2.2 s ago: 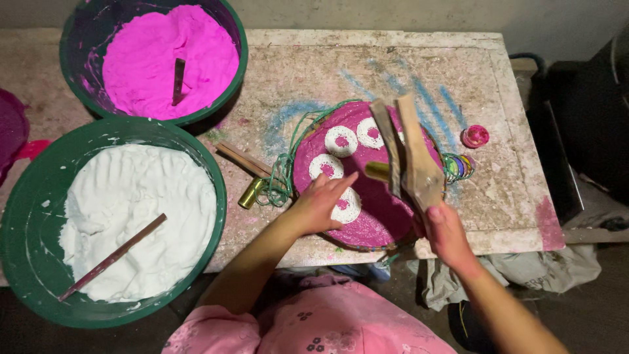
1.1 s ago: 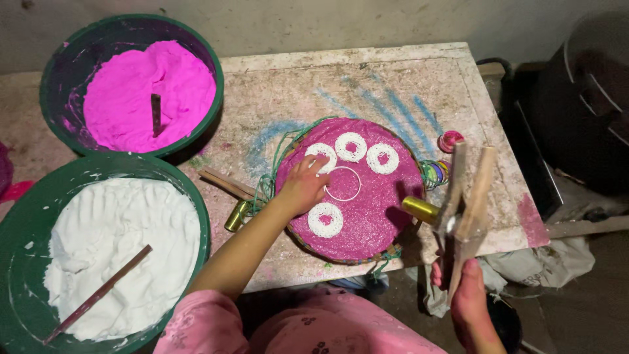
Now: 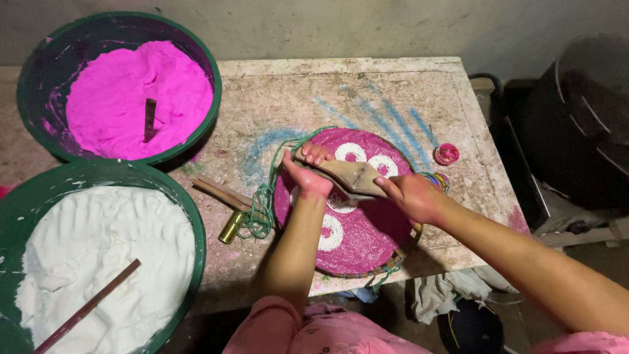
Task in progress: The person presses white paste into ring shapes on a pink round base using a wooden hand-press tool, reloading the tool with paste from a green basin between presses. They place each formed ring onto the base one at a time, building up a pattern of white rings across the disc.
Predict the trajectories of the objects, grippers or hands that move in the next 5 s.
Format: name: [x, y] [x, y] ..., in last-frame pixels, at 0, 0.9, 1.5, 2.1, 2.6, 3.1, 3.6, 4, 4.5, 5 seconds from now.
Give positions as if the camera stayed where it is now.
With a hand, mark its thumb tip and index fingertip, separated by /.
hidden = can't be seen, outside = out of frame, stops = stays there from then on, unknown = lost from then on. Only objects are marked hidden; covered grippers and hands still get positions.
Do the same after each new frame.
wooden hand press with brass barrel: [352, 180] [359, 171] [405, 183] [432, 207] [435, 210] [356, 259] outside outside [56, 271] [75, 258]
thin pale guide hoop: [341, 201] [341, 201] [342, 195] [343, 194] [345, 189] [372, 196] stops
left hand: [279, 138]/[302, 148] [290, 130]/[325, 127] [329, 221]/[338, 203] [337, 211]/[339, 170] [345, 214]/[342, 164] [373, 287]/[384, 237] outside outside/[28, 352] [80, 281]/[97, 254] [117, 283]/[120, 254]
right hand: [377, 180]/[391, 199] [388, 176]/[396, 187] [429, 207]/[416, 223] [451, 239]/[430, 253] [454, 245]/[431, 256] [401, 302]/[410, 272] outside/[248, 341] [141, 239]/[123, 247] [353, 180]/[352, 160] [350, 187]/[351, 183]

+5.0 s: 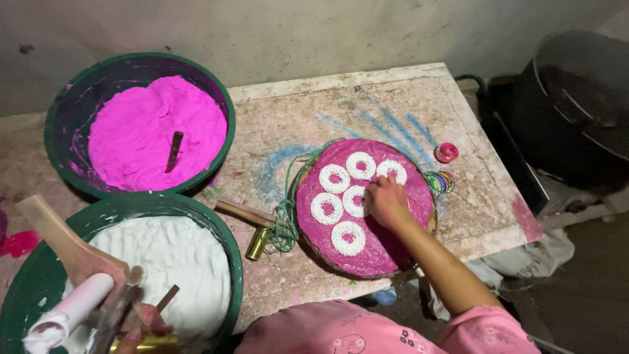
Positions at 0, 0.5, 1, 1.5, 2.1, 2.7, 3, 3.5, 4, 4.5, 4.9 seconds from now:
wooden hand press with brass barrel: [106, 300] [107, 318] [132, 307] [81, 333] [97, 321] outside outside outside [95, 334] [144, 293] [118, 301]
long reddish wooden spatula: [166, 299] [166, 299] [166, 299] [166, 299] [151, 315] [136, 330] [138, 290] [148, 305] [186, 271] [171, 291] [152, 276]
white paste ring: [358, 201] [352, 209] [194, 256] [125, 276] [86, 332] hidden hidden hidden hidden hidden hidden
left hand: [150, 321]/[149, 291] [162, 326]/[153, 303] [167, 296]/[136, 297] [108, 316]/[43, 327] [125, 303]/[62, 313] [72, 345]/outside [76, 343]/outside [91, 335]/outside [121, 309]/[55, 306] [169, 305]/[140, 283] [155, 301]/[128, 282]
right hand: [366, 196]/[367, 192] [357, 214]/[351, 199] [196, 267]/[182, 248] [121, 295]/[95, 278] [105, 315]/[61, 327] [164, 312]/[146, 307] [167, 278]/[146, 274] [158, 310]/[159, 306] [184, 276]/[178, 284] [179, 293]/[134, 301] [179, 263]/[187, 259]

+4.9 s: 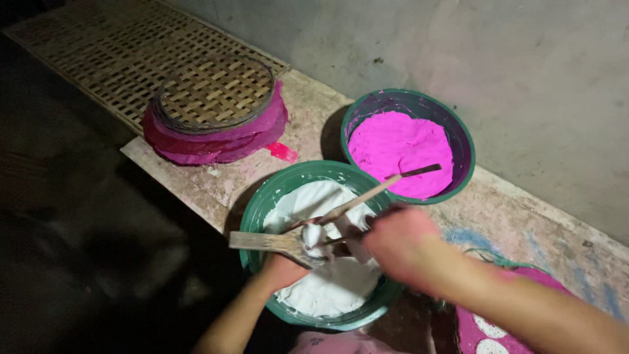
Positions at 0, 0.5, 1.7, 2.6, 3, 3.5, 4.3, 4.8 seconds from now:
wooden hand press with brass barrel: [310, 236] [294, 233] [286, 207] [420, 287] outside outside outside outside
thin pale guide hoop: outside outside outside outside outside outside [500, 346] [566, 350]
long reddish wooden spatula: [337, 241] [320, 231] [324, 209] [297, 268] stops
left hand: [324, 257]/[325, 231] [310, 247]/[302, 219] [300, 217]/[293, 193] [404, 312]/[412, 289] outside outside [495, 329]/[497, 315] [575, 283]/[623, 312]
right hand: [385, 254]/[389, 256] [365, 251]/[353, 231] [338, 231]/[329, 208] [521, 286]/[552, 220] outside outside outside outside

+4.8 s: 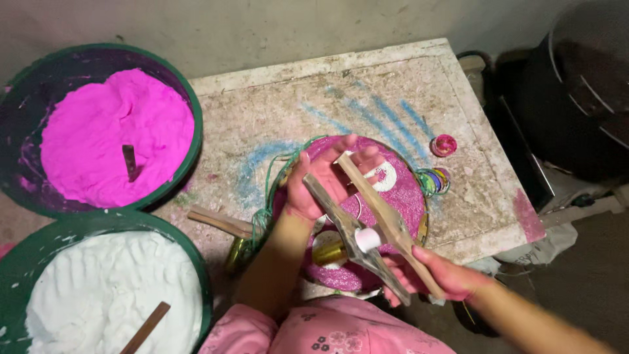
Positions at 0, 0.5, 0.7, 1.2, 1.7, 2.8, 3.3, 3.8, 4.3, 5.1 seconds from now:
wooden hand press with brass barrel: [371, 234] [353, 195] [342, 195] [357, 182] [355, 196] [495, 222] [504, 227] [508, 230] [496, 224] [514, 233]
thin pale guide hoop: [347, 206] [347, 206] [347, 206] [347, 206] [347, 206] hidden [351, 209] [347, 206] [346, 204] [373, 226]
left hand: [302, 153]/[348, 141] [287, 147]/[295, 147] [280, 145]/[286, 149] [296, 129]/[305, 135] [299, 145]/[305, 148] [366, 203]/[356, 189] [360, 205]/[352, 192] [354, 192]/[351, 193] [343, 193]/[340, 184] [369, 247]/[371, 194]
right hand: [415, 244]/[378, 260] [386, 204]/[393, 239] [373, 206]/[381, 231] [381, 198]/[388, 202] [382, 206]/[398, 230] [505, 264]/[461, 246] [516, 266]/[475, 241] [517, 274]/[479, 246] [508, 265]/[471, 241] [523, 278]/[482, 253]

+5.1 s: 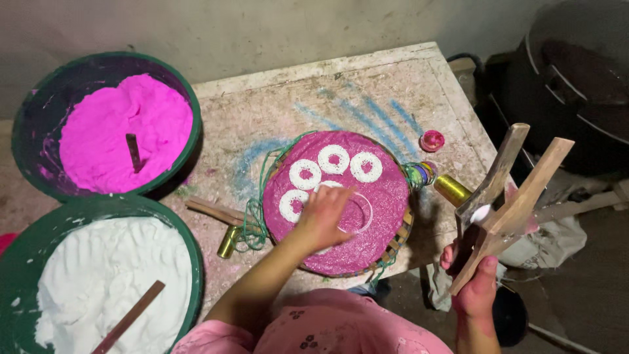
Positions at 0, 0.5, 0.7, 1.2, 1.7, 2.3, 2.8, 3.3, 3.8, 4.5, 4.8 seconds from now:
wooden hand press with brass barrel: [489, 218] [467, 220] [414, 206] [350, 210] [361, 207] [357, 212] [421, 186] [499, 219] [463, 236] [231, 237] [27, 244]
thin pale guide hoop: [353, 213] [354, 225] [352, 231] [352, 231] [352, 231] [352, 231] [354, 225] [377, 210] [381, 196] stops
left hand: [352, 236]/[354, 185] [344, 238]/[339, 221] [346, 211]/[352, 187] [273, 175]/[298, 181] [295, 172]/[312, 181] [292, 176]/[312, 184] [356, 249]/[348, 195] [375, 232]/[377, 180] [446, 232]/[454, 190] [160, 195]/[173, 186] outside
right hand: [497, 261]/[462, 240] [481, 261]/[445, 251] [444, 240]/[419, 254] [380, 215]/[387, 230] [388, 213]/[408, 224] [386, 214]/[403, 232] [459, 207]/[446, 224] [520, 251]/[476, 255] [478, 260]/[453, 301] [282, 237]/[280, 255] [67, 252]/[104, 216]

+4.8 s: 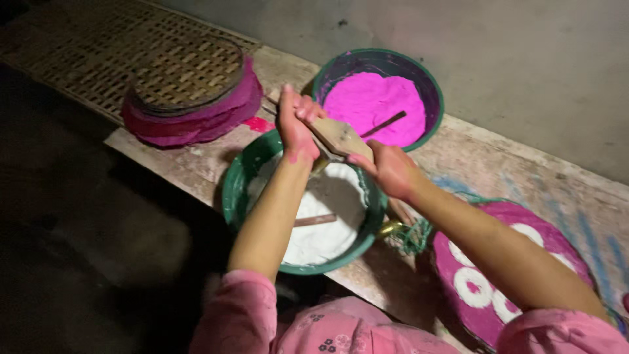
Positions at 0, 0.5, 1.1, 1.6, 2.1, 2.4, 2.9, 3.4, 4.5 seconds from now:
wooden hand press with brass barrel: [336, 140] [294, 150] [302, 220] [319, 246] [312, 205] [334, 223] stops
left hand: [284, 80]/[294, 103] [242, 119]/[257, 121] [319, 233]/[331, 205] [320, 234]/[327, 229] [273, 203]/[293, 189] [327, 250]/[329, 255] [321, 255]/[332, 244] [321, 255]/[332, 246] [324, 249]/[332, 237]
right hand: [348, 159]/[366, 154] [301, 161]/[320, 160] [332, 226]/[347, 187] [362, 242]/[363, 233] [413, 198]/[410, 193] [406, 173]/[398, 166] [402, 211]/[370, 225] [401, 230]/[386, 216] [397, 227]/[379, 228]

